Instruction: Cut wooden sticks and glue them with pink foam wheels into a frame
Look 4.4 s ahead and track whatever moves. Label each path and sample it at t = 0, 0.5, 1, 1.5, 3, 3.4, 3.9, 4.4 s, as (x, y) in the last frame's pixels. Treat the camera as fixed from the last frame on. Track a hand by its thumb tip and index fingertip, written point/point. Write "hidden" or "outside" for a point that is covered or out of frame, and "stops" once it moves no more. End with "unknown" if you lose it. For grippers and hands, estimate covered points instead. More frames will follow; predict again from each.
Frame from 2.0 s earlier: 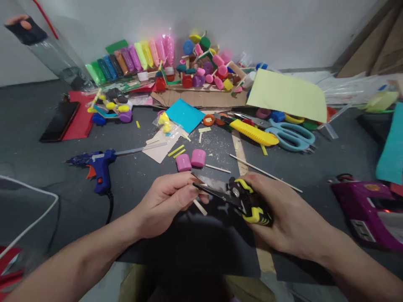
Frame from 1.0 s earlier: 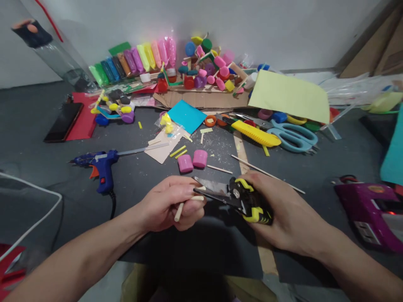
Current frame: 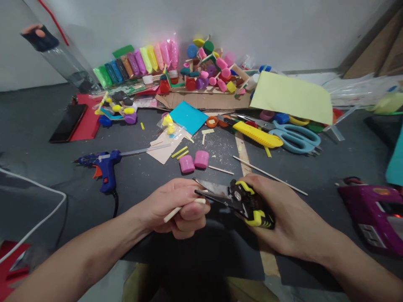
black and yellow snips: (244, 202) (245, 201) (246, 201) (247, 198) (249, 190) (251, 189) (246, 189) (255, 195)
short wooden stick: (190, 202) (195, 201) (199, 197) (200, 194) (199, 190) (196, 185) stops
left hand: (210, 201)/(182, 210) (208, 187)/(187, 212) (202, 187)/(208, 206) (203, 187)/(208, 200) (198, 180)/(207, 194) (196, 175)/(197, 199) (204, 175)/(202, 195) (204, 179)/(207, 193)
right hand: (245, 211)/(240, 201) (251, 208)/(243, 201) (246, 212)/(241, 201) (248, 207)/(243, 198) (264, 197)/(257, 188) (254, 196)/(251, 185) (251, 199)/(249, 189) (244, 204)/(244, 194)

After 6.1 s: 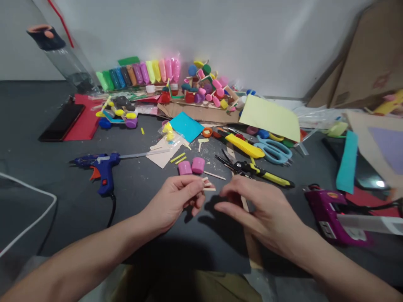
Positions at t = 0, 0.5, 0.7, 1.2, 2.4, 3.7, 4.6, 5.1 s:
short wooden stick: (205, 186) (199, 179) (200, 188) (201, 190) (200, 197) (202, 196) (202, 196) (203, 192)
left hand: (208, 180)/(212, 192) (209, 181)/(203, 197) (213, 186)/(213, 195) (214, 189)/(218, 202) (210, 196)/(219, 206) (208, 195)/(208, 206) (209, 195)/(198, 214) (208, 190)/(202, 206)
right hand: (214, 203)/(222, 203) (202, 179)/(201, 179) (204, 185)/(197, 175) (196, 202)/(194, 180) (194, 211)/(188, 182) (195, 208)/(190, 182) (195, 211)/(190, 183) (196, 206)/(192, 180)

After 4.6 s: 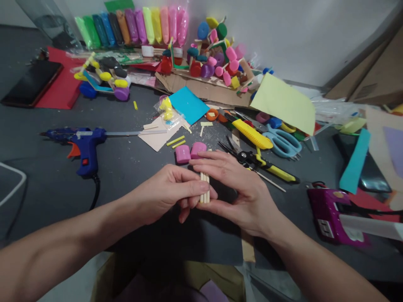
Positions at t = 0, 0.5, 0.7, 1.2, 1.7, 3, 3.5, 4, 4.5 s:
short wooden stick: (204, 187) (205, 183) (202, 182) (196, 154) hidden (188, 161) (184, 165) (180, 170) (189, 170)
short wooden stick: hidden hidden hidden (211, 173) (197, 190) (197, 175) stops
short wooden stick: hidden hidden hidden (201, 154) hidden (191, 164) (190, 182) (179, 185) (179, 185)
left hand: (213, 187)/(198, 208) (211, 181)/(202, 198) (208, 177)/(197, 192) (203, 155)/(197, 166) (193, 146)/(189, 164) (199, 171)/(191, 172) (188, 160)/(186, 171) (192, 161)/(191, 159) (191, 180)/(196, 159)
right hand: (194, 204)/(191, 171) (195, 198)/(193, 167) (194, 200)/(192, 165) (204, 184)/(202, 157) (195, 207)/(186, 182) (196, 164)/(190, 163) (198, 171)/(201, 179) (186, 176)/(187, 163) (183, 178)/(190, 163)

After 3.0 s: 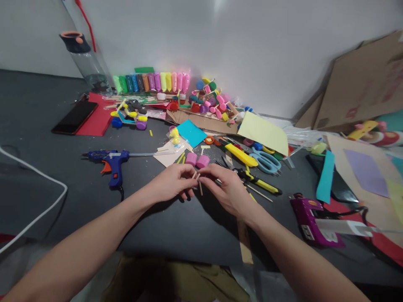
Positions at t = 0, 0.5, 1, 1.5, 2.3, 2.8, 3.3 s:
short wooden stick: (195, 175) (192, 179) (189, 182) (196, 182) (191, 152) (172, 151) hidden
short wooden stick: (198, 176) (197, 190) (190, 192) (190, 192) (190, 192) (190, 192) hidden
left hand: (203, 182)/(197, 184) (194, 175)/(193, 184) (197, 175)/(196, 174) (198, 188)/(201, 174) (197, 173)/(193, 140) (185, 189)/(172, 120) unknown
right hand: (201, 177)/(196, 177) (202, 183)/(204, 190) (193, 187)/(194, 177) (192, 187)/(196, 176) (192, 159)/(191, 161) unknown

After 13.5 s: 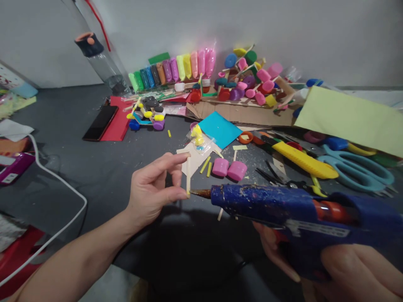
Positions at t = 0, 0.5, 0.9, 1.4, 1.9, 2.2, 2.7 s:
blue hot glue gun: hidden hidden hidden (192, 172) (136, 162) (143, 165) (143, 165)
short wooden stick: (188, 175) (189, 175) (184, 171) (150, 192) (159, 194) (195, 216) (212, 213)
left hand: (191, 194)/(186, 156) (193, 193)/(186, 155) (188, 186)/(181, 152) (158, 214)/(130, 160) (171, 213)/(139, 163) (200, 229)/(199, 191) (216, 228)/(225, 193)

